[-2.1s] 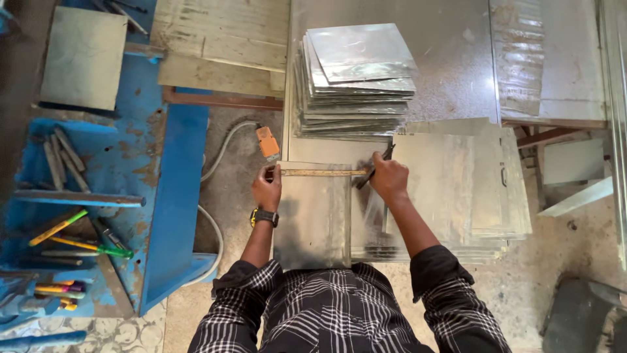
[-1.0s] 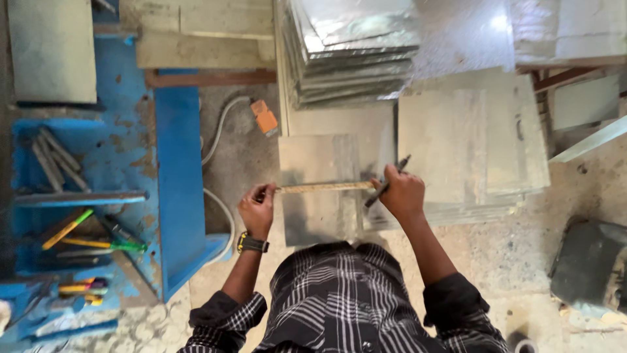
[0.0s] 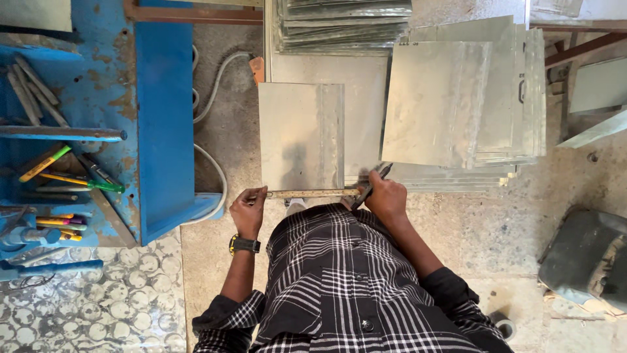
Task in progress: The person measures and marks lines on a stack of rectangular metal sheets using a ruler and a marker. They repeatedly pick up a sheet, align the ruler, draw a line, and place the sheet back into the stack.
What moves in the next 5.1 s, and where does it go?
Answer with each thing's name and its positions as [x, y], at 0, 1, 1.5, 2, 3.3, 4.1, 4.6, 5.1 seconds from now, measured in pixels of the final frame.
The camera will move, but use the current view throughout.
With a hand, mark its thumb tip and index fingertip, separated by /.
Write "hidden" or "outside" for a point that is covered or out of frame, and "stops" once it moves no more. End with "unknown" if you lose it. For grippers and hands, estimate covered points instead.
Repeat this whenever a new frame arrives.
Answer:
yellow tape measure: [315, 193] [317, 191] [317, 191] [311, 119] [320, 96] [430, 106] [493, 72] [501, 95]
black marker: [371, 186] [374, 187] [373, 186] [373, 115] [377, 90] [476, 157] [524, 119] [511, 152]
rectangular metal sheet: [303, 137] [303, 137] [303, 137] [303, 137] [303, 137] [311, 136] [290, 117] outside
left hand: [265, 188]/[261, 190] [266, 184]/[263, 187] [266, 184]/[263, 187] [256, 107]/[251, 110] [270, 84]/[265, 90] [277, 144]/[276, 151] [255, 141]/[259, 146] outside/[142, 2]
right hand: [359, 188]/[373, 182] [361, 188]/[374, 183] [361, 187]/[373, 182] [358, 112]/[376, 111] [373, 93]/[379, 84] [461, 138]/[474, 150] [508, 101]/[518, 114] [507, 119]/[513, 134]

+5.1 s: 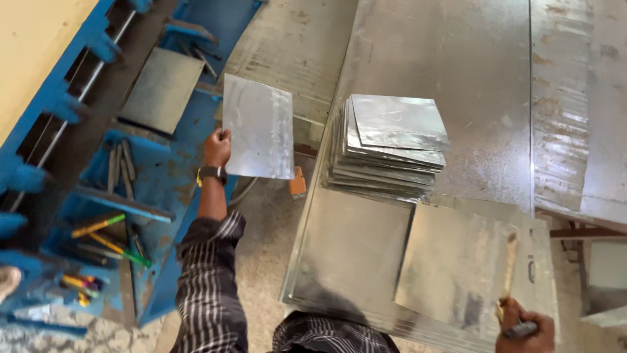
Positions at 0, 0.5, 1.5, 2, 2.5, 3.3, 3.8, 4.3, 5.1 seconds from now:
yellow tape measure: [509, 270] [498, 303] [513, 312] [460, 283] [419, 286] [351, 240] [347, 227] [337, 229] [335, 232]
black marker: [521, 330] [519, 344] outside [487, 336] [476, 339] [406, 264] [403, 237] [392, 236] [388, 239]
rectangular metal sheet: [259, 127] [273, 125] [276, 132] stops
rectangular metal sheet: [399, 122] [399, 122] [389, 146] [342, 237] [347, 267] [325, 266] stops
left hand: [232, 120]/[228, 132] [239, 113]/[229, 108] [361, 170]/[357, 172] [334, 283]/[333, 254] [359, 283]/[358, 243] [297, 219]/[297, 212] [315, 217]/[296, 205] [303, 220]/[292, 214] [295, 216]/[289, 217]
right hand: [516, 295]/[522, 312] [490, 315]/[494, 334] [509, 348]/outside [476, 310]/[483, 321] [458, 319]/[473, 334] [392, 257]/[409, 262] [392, 233]/[405, 233] [391, 242]/[395, 234] [378, 242]/[390, 236]

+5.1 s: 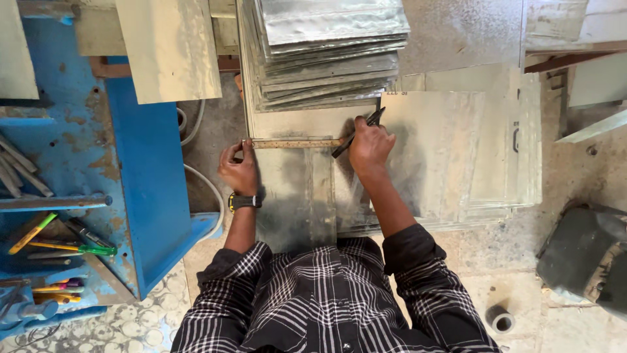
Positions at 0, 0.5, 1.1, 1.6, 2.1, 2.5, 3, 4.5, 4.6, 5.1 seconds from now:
yellow tape measure: [298, 143] [300, 143] [310, 232] [306, 238] [308, 238] [306, 231] [377, 180] [372, 166] [377, 165] [412, 177]
black marker: [359, 132] [362, 132] [375, 227] [366, 229] [366, 228] [379, 229] [450, 210] [418, 216] [422, 216] [452, 233]
rectangular metal sheet: [294, 194] [294, 194] [294, 194] [294, 194] [294, 194] [292, 191] [253, 187] [166, 37] stops
rectangular metal sheet: [334, 16] [334, 16] [334, 16] [334, 16] [334, 16] [334, 16] [334, 16] [334, 16] [334, 16] outside
left hand: [248, 140]/[241, 144] [252, 139]/[245, 142] [261, 228]/[257, 225] [260, 237]/[255, 237] [260, 237]/[255, 238] [244, 233]/[255, 225] [207, 227]/[211, 225] [154, 62]/[129, 57] [193, 42]/[164, 26] [353, 55]/outside
right hand: [349, 138]/[360, 128] [357, 136]/[364, 126] [351, 229]/[374, 226] [349, 233]/[366, 224] [349, 233]/[366, 223] [358, 231]/[377, 229] [426, 203]/[448, 208] [398, 197]/[413, 209] [403, 197]/[417, 208] [435, 213]/[447, 224]

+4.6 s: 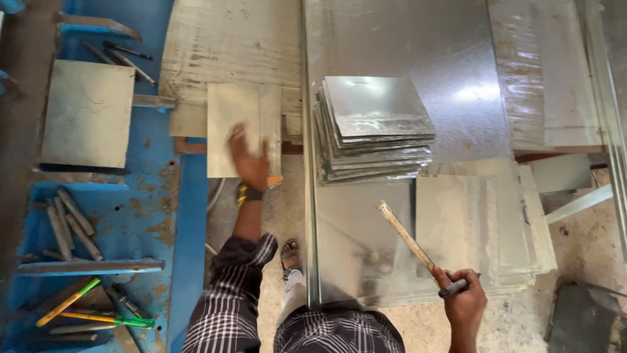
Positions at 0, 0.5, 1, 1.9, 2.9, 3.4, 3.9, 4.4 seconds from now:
yellow tape measure: [409, 239] [439, 251] [434, 226] [453, 204] [418, 244] [335, 224] [332, 216] [330, 223]
black marker: [458, 286] [484, 304] [486, 268] [493, 257] [473, 281] [397, 218] [386, 208] [386, 209]
rectangular metal sheet: [379, 106] [373, 105] [352, 156] [380, 228] [337, 250] [335, 272] stops
left hand: [266, 136]/[247, 124] [384, 150]/[373, 107] [300, 185]/[293, 184] [330, 223]/[323, 221] [321, 223]/[283, 209] [295, 242]/[278, 239] [291, 218]/[287, 216] [289, 225]/[287, 226]
right hand: [437, 268]/[451, 279] [466, 285]/[477, 295] [465, 254]/[475, 260] [474, 238]/[488, 249] [451, 271]/[465, 279] [380, 222]/[398, 214] [372, 211]/[387, 201] [375, 211]/[385, 203]

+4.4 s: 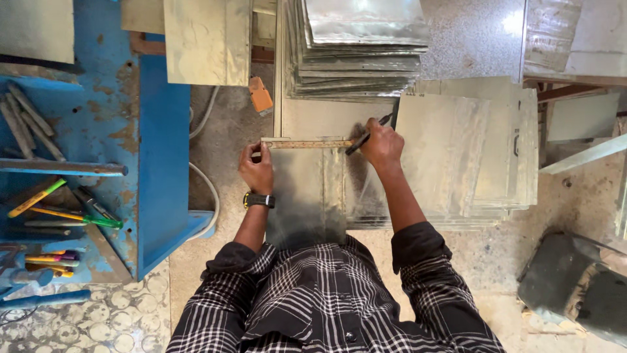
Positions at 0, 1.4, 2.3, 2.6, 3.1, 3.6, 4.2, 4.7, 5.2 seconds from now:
yellow tape measure: [308, 144] [313, 237] [313, 229] [312, 230] [309, 228] [391, 168] [400, 142] [550, 205] [538, 216]
black marker: [369, 134] [372, 230] [368, 232] [366, 231] [372, 232] [439, 218] [432, 202] [531, 277] [528, 281]
rectangular metal sheet: [305, 192] [305, 192] [314, 173] [312, 172] [314, 174] [284, 184] [204, 22] [215, 44] [215, 44]
left hand: [263, 143]/[261, 144] [265, 239]/[262, 235] [266, 220]/[263, 220] [265, 221]/[263, 218] [259, 221]/[263, 217] [222, 220]/[226, 223] [169, 53]/[170, 61] [228, 79]/[223, 76] [397, 135]/[382, 134]
right hand: [358, 136]/[370, 128] [354, 235]/[370, 225] [353, 234]/[368, 228] [352, 233]/[368, 228] [356, 232]/[371, 226] [420, 197]/[437, 208] [418, 179]/[429, 192] [524, 244]/[528, 271] [522, 255]/[526, 270]

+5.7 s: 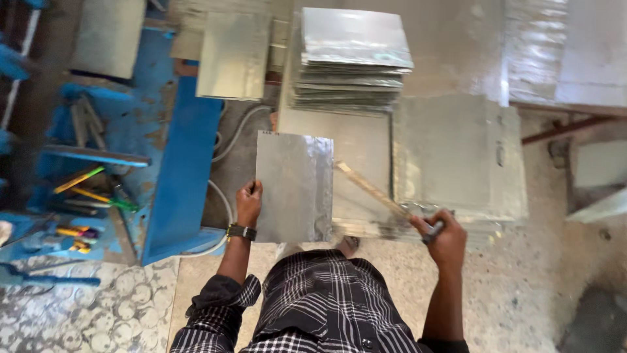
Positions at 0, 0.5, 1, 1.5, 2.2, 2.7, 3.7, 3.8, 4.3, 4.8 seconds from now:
yellow tape measure: [375, 192] [309, 154] [309, 155] [307, 158] [304, 159] [302, 158] [309, 158] [304, 157] [310, 159] [310, 160]
black marker: [436, 229] [365, 156] [364, 148] [365, 154] [367, 155] [365, 153] [357, 167] [353, 165] [360, 165] [360, 165]
left hand: [261, 178]/[265, 188] [263, 165]/[255, 160] [268, 153]/[267, 153] [265, 152]/[264, 155] [345, 193]/[335, 164] [347, 188]/[335, 160] [350, 192]/[341, 162] [346, 189]/[338, 161] [349, 194]/[343, 164] [350, 195]/[344, 165]
right hand: [412, 218]/[431, 225] [349, 156]/[365, 153] [352, 148]/[363, 143] [347, 160]/[365, 149] [353, 159]/[366, 151] [349, 159]/[364, 150] [352, 173]/[350, 158] [343, 171]/[348, 159] [360, 173]/[353, 159] [353, 174]/[356, 160]

